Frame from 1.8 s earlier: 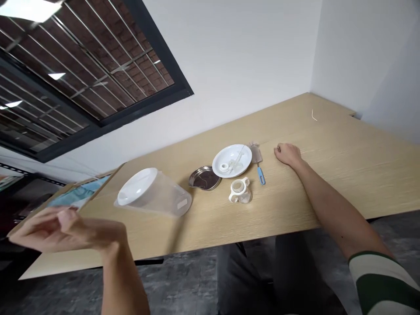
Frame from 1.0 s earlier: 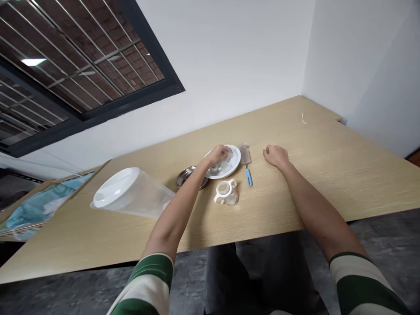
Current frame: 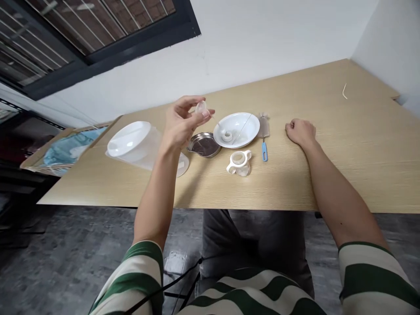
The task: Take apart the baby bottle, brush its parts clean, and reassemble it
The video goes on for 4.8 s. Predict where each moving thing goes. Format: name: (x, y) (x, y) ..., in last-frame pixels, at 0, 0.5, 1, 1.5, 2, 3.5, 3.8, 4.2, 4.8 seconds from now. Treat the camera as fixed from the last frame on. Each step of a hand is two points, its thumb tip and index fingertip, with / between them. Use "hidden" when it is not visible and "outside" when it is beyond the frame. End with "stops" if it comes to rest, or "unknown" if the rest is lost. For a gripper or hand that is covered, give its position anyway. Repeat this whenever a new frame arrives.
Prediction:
clear straw insert with weighted tube: (201, 108) (217, 131) (234, 158) (238, 157) (238, 157) (235, 160) stops
clear silicone nipple: (235, 134) (235, 134) (235, 134) (235, 134) (235, 134) (235, 134) (235, 134) (236, 129) (237, 120)
left hand: (211, 115)/(205, 103) (223, 138)/(219, 125) (238, 166)/(241, 154) (240, 163)/(243, 151) (241, 161)/(245, 154) (240, 165)/(239, 150) (239, 160)/(238, 154) (229, 163)/(225, 145) (227, 140)/(227, 133)
right hand: (289, 125)/(290, 130) (289, 125)/(290, 130) (288, 125)/(290, 130) (289, 125)/(290, 130) (288, 124)/(291, 130) (229, 164)/(232, 163) (223, 134)/(233, 137) (226, 129)/(233, 129) (228, 111)/(234, 109)

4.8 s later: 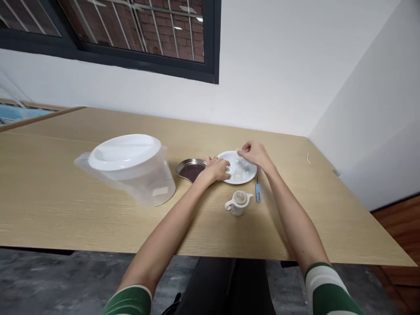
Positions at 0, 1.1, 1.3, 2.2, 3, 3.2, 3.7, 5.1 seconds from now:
white screw collar ring: (227, 169) (228, 154) (225, 151) (225, 154) (235, 157) (237, 160) (242, 194) (242, 195)
clear silicone nipple: (241, 160) (231, 152) (226, 150) (225, 153) (237, 157) (240, 159) (244, 191) (244, 192)
left hand: (229, 175)/(229, 169) (233, 156)/(232, 155) (227, 153)/(227, 154) (227, 154)/(226, 156) (235, 164)/(232, 156) (230, 163)/(234, 158) (231, 212)/(248, 184) (238, 210)/(245, 193)
right hand: (239, 152)/(243, 152) (235, 155)/(231, 149) (233, 150)/(228, 143) (231, 153)/(229, 152) (229, 166)/(226, 152) (229, 168)/(227, 155) (234, 201)/(246, 192) (242, 200)/(227, 194)

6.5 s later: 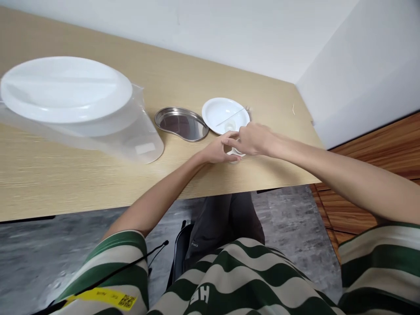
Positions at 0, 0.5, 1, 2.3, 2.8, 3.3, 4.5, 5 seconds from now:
left hand: (241, 160)/(243, 138) (241, 161)/(243, 146) (241, 160)/(242, 140) (243, 161)/(242, 138) (249, 158)/(242, 141) (248, 158)/(239, 133) (240, 154)/(236, 133) (239, 127)/(236, 116)

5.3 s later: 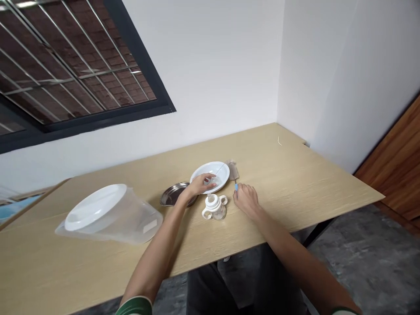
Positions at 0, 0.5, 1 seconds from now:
clear bottle cap: (213, 181) (189, 185) (205, 197)
left hand: (218, 185)/(216, 178) (197, 188)/(198, 177) (207, 202)/(207, 191)

